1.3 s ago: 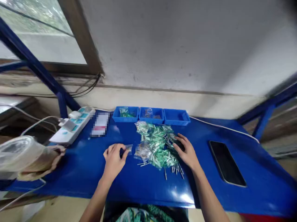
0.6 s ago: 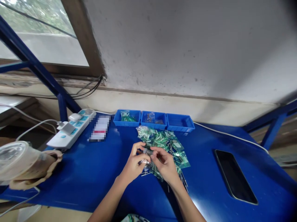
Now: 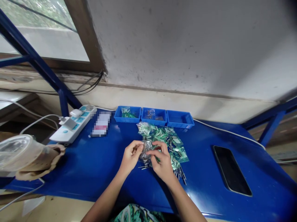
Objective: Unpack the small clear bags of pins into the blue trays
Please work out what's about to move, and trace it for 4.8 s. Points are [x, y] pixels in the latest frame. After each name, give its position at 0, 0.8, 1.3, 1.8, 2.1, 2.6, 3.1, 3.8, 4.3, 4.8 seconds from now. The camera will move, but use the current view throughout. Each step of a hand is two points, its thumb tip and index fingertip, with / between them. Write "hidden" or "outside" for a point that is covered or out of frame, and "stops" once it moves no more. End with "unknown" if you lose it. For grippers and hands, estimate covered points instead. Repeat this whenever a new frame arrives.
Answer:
small clear bag of pins: [147, 147] [148, 148] [149, 149] [157, 122] hidden hidden hidden hidden hidden hidden
small clear bag of pins: hidden hidden hidden [145, 151] [145, 149] [150, 148] [150, 143] [149, 144] [153, 146] [156, 124]
left hand: [143, 146]/[143, 146] [143, 147]/[145, 148] [143, 150]/[147, 150] [142, 151]/[141, 144] [140, 148]/[140, 149] [145, 151]/[144, 153] [148, 138]/[149, 144] [147, 141]/[150, 148] [147, 146]/[153, 143] [140, 152]/[138, 148]
right hand: [153, 154]/[146, 153] [152, 155]/[143, 155] [155, 147]/[152, 144] [160, 128]/[161, 120] [153, 145]/[150, 140] [155, 144]/[154, 143] [157, 146]/[150, 144] [157, 146]/[150, 140] [157, 143]/[153, 144] [162, 125]/[164, 118]

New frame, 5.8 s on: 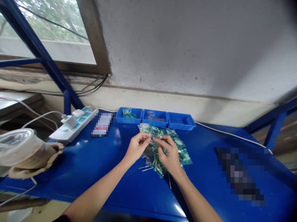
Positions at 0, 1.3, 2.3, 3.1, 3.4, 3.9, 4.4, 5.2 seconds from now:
small clear bag of pins: hidden [143, 148] [150, 141] [187, 107] hidden hidden hidden hidden
small bag of green pins: hidden hidden hidden [144, 128] [145, 128] [155, 138] [149, 137] [161, 112]
left hand: [151, 139]/[151, 139] [143, 150]/[141, 147] [149, 138]/[150, 141] [143, 132]/[139, 131] [141, 133]/[140, 134] [150, 145]/[155, 149] [146, 135]/[146, 135] [140, 130]/[138, 128]
right hand: [160, 144]/[152, 139] [165, 134]/[165, 127] [155, 146]/[150, 146] [184, 116]/[184, 108] [160, 135]/[159, 133] [159, 138]/[160, 131] [157, 143]/[150, 141] [168, 121]/[170, 111]

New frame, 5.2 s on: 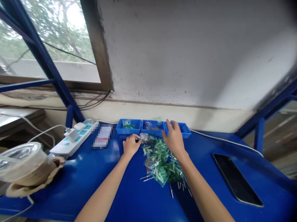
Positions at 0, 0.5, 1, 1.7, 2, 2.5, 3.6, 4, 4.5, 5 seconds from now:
small bag of green pins: [159, 121] [158, 129] stops
small clear bag of pins: [143, 138] [154, 144] [155, 148] [152, 145] [155, 146] [151, 145] hidden hidden hidden hidden
small clear bag of pins: hidden hidden hidden hidden hidden hidden [153, 146] [150, 146] [157, 143] [177, 107]
left hand: [140, 140]/[138, 138] [150, 148]/[153, 150] [154, 151]/[155, 157] [148, 147]/[151, 145] [152, 149]/[154, 148] [147, 144]/[148, 144] [149, 150]/[153, 153] [148, 145]/[148, 145] [151, 150]/[154, 148] [150, 151]/[152, 152]
right hand: [165, 129]/[166, 120] [158, 141]/[154, 142] [158, 143]/[156, 144] [154, 146]/[151, 148] [158, 145]/[154, 143] [154, 147]/[155, 140] [155, 142]/[154, 143] [155, 149]/[151, 150] [161, 142]/[159, 142] [181, 115]/[179, 110]

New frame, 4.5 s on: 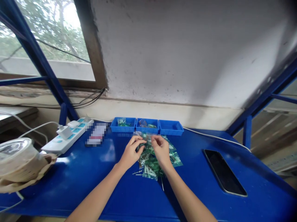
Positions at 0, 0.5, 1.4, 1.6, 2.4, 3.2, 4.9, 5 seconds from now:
small bag of green pins: [152, 126] [152, 126] [153, 118] [158, 102] [123, 124] stops
small clear bag of pins: [149, 139] [165, 103] hidden hidden hidden hidden hidden hidden
small bag of green pins: hidden [143, 148] [141, 145] [141, 143] [148, 144] [140, 146] hidden hidden
left hand: [143, 146]/[146, 144] [142, 148]/[145, 148] [140, 143]/[142, 146] [141, 144]/[143, 143] [144, 148]/[145, 151] [141, 141]/[140, 145] outside/[185, 221] [161, 172]/[166, 175]
right hand: [152, 137]/[150, 139] [170, 110]/[168, 106] [152, 116]/[154, 118] [157, 104]/[157, 105] [148, 138]/[149, 138] [144, 150]/[136, 150] [156, 148]/[154, 141] [158, 146]/[155, 141]

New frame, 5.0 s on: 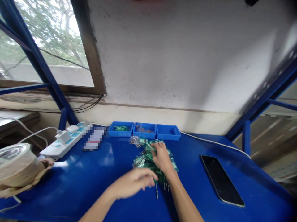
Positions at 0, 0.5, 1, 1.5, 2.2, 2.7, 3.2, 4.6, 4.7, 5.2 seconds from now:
small bag of green pins: [150, 147] [144, 145] [141, 145] [125, 129] hidden hidden hidden hidden hidden hidden
small bag of green pins: hidden hidden hidden [150, 146] [147, 145] [142, 146] [144, 145] hidden hidden hidden
left hand: [154, 178]/[159, 182] [142, 145]/[143, 143] [140, 144]/[142, 144] [128, 128]/[129, 126] [141, 148]/[145, 149] [139, 144]/[141, 145] [140, 144]/[144, 144] [144, 151]/[147, 151] stops
right hand: [155, 151]/[151, 146] [147, 149]/[146, 146] [150, 151]/[141, 143] [151, 146]/[149, 144] [152, 141]/[149, 150] [148, 152]/[143, 147] [149, 148]/[145, 142] [150, 146]/[151, 141] [151, 146]/[149, 144] [149, 144]/[146, 149]

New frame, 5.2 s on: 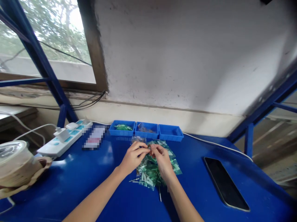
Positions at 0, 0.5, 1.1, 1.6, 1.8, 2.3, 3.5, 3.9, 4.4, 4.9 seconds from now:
small clear bag of pins: [150, 150] [150, 128] hidden hidden hidden hidden hidden hidden hidden hidden
small clear bag of pins: hidden [137, 141] [141, 143] [145, 146] [141, 146] [150, 141] hidden hidden hidden hidden
small clear bag of pins: hidden hidden hidden hidden hidden hidden [144, 143] [140, 144] [151, 134] hidden
left hand: [145, 152]/[150, 152] [134, 144]/[131, 141] [136, 145]/[136, 145] [141, 148]/[144, 149] [140, 143]/[143, 148] [141, 147]/[144, 144] [141, 145]/[143, 146] [136, 141]/[138, 142] [138, 145]/[137, 140] [136, 148]/[139, 148]
right hand: [152, 145]/[148, 150] [157, 128]/[156, 123] [146, 146]/[145, 145] [149, 146]/[147, 144] [146, 150]/[140, 150] [152, 142]/[151, 142] [147, 143]/[145, 144] [143, 148]/[139, 145] [156, 140]/[155, 138] [150, 143]/[150, 143]

